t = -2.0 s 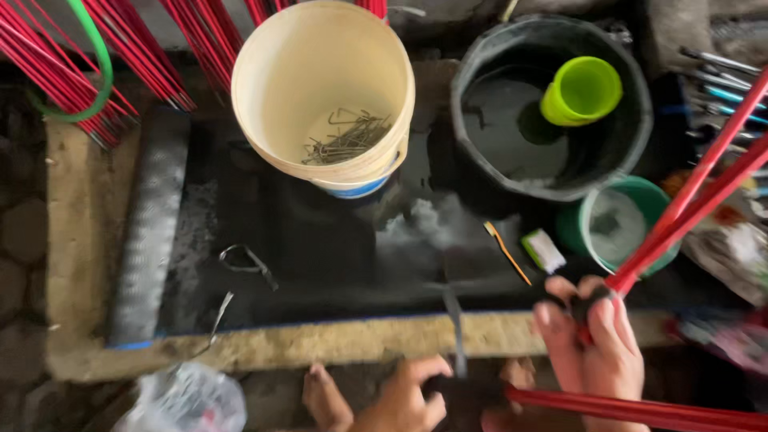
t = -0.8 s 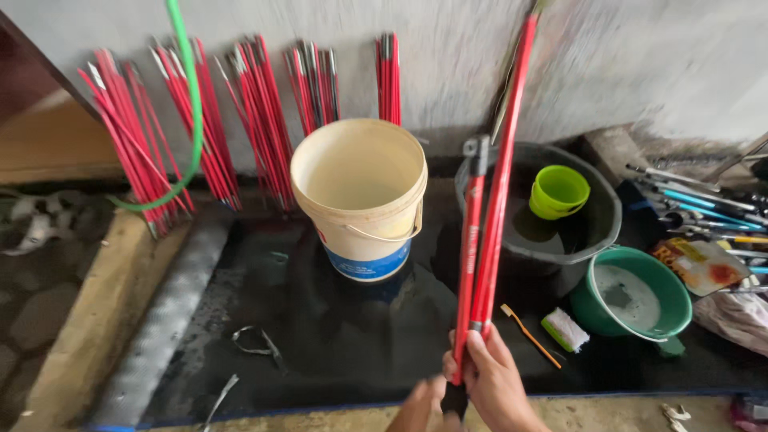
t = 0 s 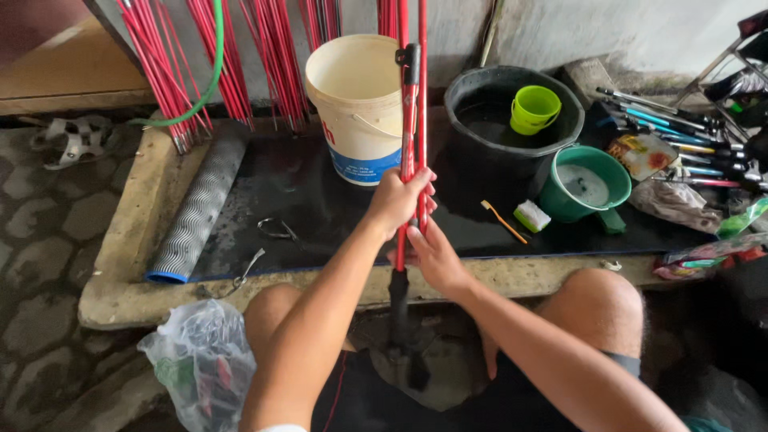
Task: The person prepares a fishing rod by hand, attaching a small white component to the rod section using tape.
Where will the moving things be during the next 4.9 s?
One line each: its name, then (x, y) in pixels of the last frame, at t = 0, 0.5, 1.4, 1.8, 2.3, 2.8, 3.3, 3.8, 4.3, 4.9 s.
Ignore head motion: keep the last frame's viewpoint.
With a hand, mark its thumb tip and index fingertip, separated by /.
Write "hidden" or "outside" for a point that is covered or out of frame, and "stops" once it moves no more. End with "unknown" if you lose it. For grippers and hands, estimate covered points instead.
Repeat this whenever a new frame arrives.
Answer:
red pole with black handle: (404, 204) (358, 146) (356, 208) (361, 215) (328, 179) (332, 190) (314, 183) (274, 195) (272, 213) (271, 218)
thin red pole sections: (420, 96) (402, 90) (436, 122) (432, 134) (451, 119) (442, 129) (480, 118) (457, 136) (466, 156) (472, 162)
left hand: (432, 166)/(436, 175) (390, 146)/(382, 171) (376, 217)/(369, 231) (386, 212)/(393, 225) (352, 174)/(368, 175) (353, 186)/(356, 207) (332, 195)/(325, 206) (271, 188)/(278, 229) (282, 201)/(273, 236) (289, 207)/(269, 237)
right hand: (407, 221)/(403, 216) (485, 117)/(479, 106) (429, 127)/(412, 125) (432, 119)/(422, 119) (466, 86)/(459, 90) (454, 107)/(445, 111) (498, 76)/(488, 79) (472, 154)/(475, 163) (484, 170)/(478, 170) (489, 172)/(484, 172)

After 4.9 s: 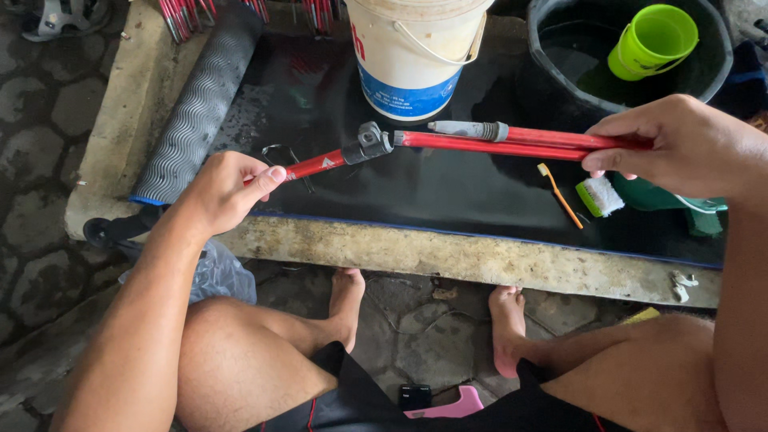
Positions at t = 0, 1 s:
thin red pole sections: (564, 144) (570, 177)
left hand: (283, 170)/(254, 206) (315, 190)/(278, 213)
right hand: (588, 167)/(576, 161) (551, 186)/(573, 210)

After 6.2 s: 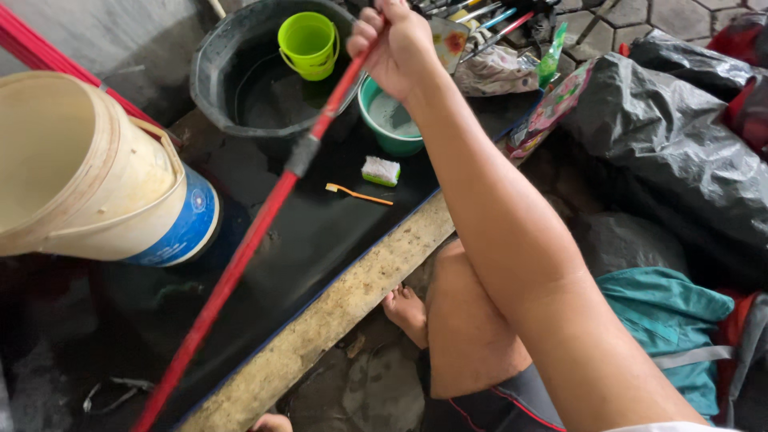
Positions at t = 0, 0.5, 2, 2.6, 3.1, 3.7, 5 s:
red pole with black handle: hidden outside outside outside outside outside (112, 416)
thin red pole sections: (300, 162) (240, 159) (182, 211) (169, 201) (180, 219) (170, 267) hidden
right hand: outside/(386, 14) (269, 60)/(250, 73) (136, 304)/(128, 292) (131, 286)/(116, 264) (181, 156)/(171, 179) (160, 258)/(156, 271) (358, 163)/(354, 162)

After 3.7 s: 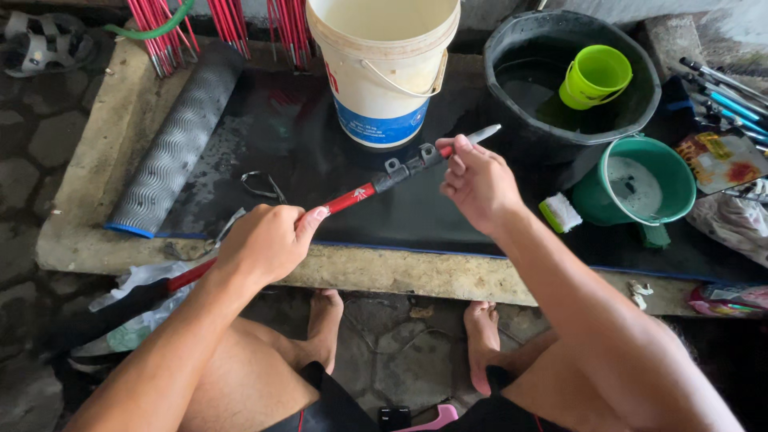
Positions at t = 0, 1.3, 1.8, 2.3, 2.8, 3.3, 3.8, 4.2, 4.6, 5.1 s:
red pole with black handle: (306, 220) (334, 198) (389, 186) (396, 193) (395, 192) (399, 190) (372, 189) (340, 202) (331, 207) (328, 210)
small white clamp lever: (640, 289) (640, 289) (640, 289) (644, 293) (652, 290) (723, 239) (521, 119) (465, 144) (456, 150) (479, 136)
left hand: (318, 208)/(292, 246) (347, 194)/(325, 216) (398, 184)/(371, 205) (404, 192)/(379, 209) (399, 188)/(371, 212) (405, 189)/(378, 210) (388, 184)/(358, 208) (376, 190)/(347, 223) (373, 189)/(342, 228) (373, 191)/(345, 231)
right hand: (462, 133)/(443, 138) (623, 189)/(613, 186) (675, 311)/(676, 309) (648, 298)/(643, 290) (660, 299)/(650, 292) (712, 242)/(717, 248) (516, 132)/(526, 138) (468, 159)/(471, 154) (458, 159)/(463, 152) (484, 145)/(492, 139)

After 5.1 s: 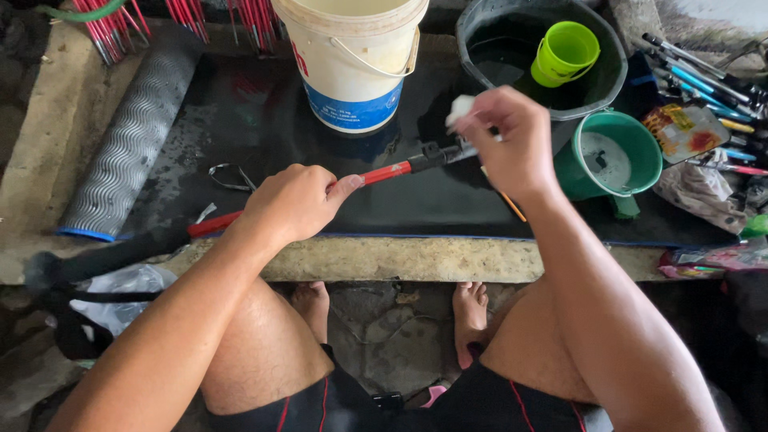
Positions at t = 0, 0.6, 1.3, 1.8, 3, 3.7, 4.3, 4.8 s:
red pole with black handle: (306, 194) (290, 181) (307, 195) (307, 198) (299, 196) (297, 194) (301, 197) (306, 212)
small white clamp lever: (460, 110) (527, 103) (488, 99) (446, 119) (414, 123) (417, 125) (409, 129) (413, 138)
left hand: (353, 172)/(326, 216) (323, 179)/(304, 177) (347, 194)/(333, 190) (348, 196)/(333, 191) (336, 187)/(337, 178) (338, 185)/(350, 159) (336, 188)/(334, 188) (360, 192)/(368, 134)
right hand: (464, 119)/(472, 113) (520, 112)/(533, 114) (471, 109)/(494, 110) (434, 137)/(444, 124) (423, 136)/(421, 119) (419, 151)/(412, 111) (412, 151)/(403, 124) (404, 151)/(400, 130)

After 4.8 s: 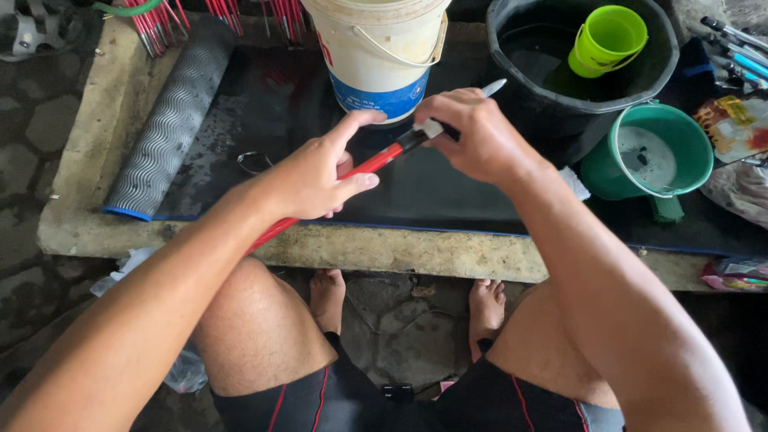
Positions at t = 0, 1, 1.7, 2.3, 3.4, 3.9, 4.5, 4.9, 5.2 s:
red pole with black handle: (318, 198) (345, 210) (344, 227) (340, 242) (342, 239) (347, 244) (374, 218) (428, 162) (429, 163)
small white clamp lever: (430, 127) (441, 115) (415, 115) (401, 131) (404, 127) (416, 137) (439, 130) (453, 135) (447, 146)
small white clamp lever: (650, 274) (650, 274) (650, 274) (650, 274) (650, 274) (650, 274) (662, 270) (665, 279) hidden
left hand: (370, 180)/(381, 122) (410, 153)/(428, 112) (394, 150)/(406, 116) (392, 165)/(395, 128) (392, 161)/(399, 120) (395, 171)/(405, 132) (419, 159)/(431, 124) (438, 163)/(444, 129) (431, 170)/(442, 136)
right hand: (419, 140)/(415, 118) (445, 124)/(441, 101) (417, 126)/(418, 120) (411, 138)/(419, 121) (412, 138)/(423, 107) (433, 149)/(440, 110) (646, 279)/(653, 271) (656, 274)/(662, 268) (637, 260)/(644, 257)

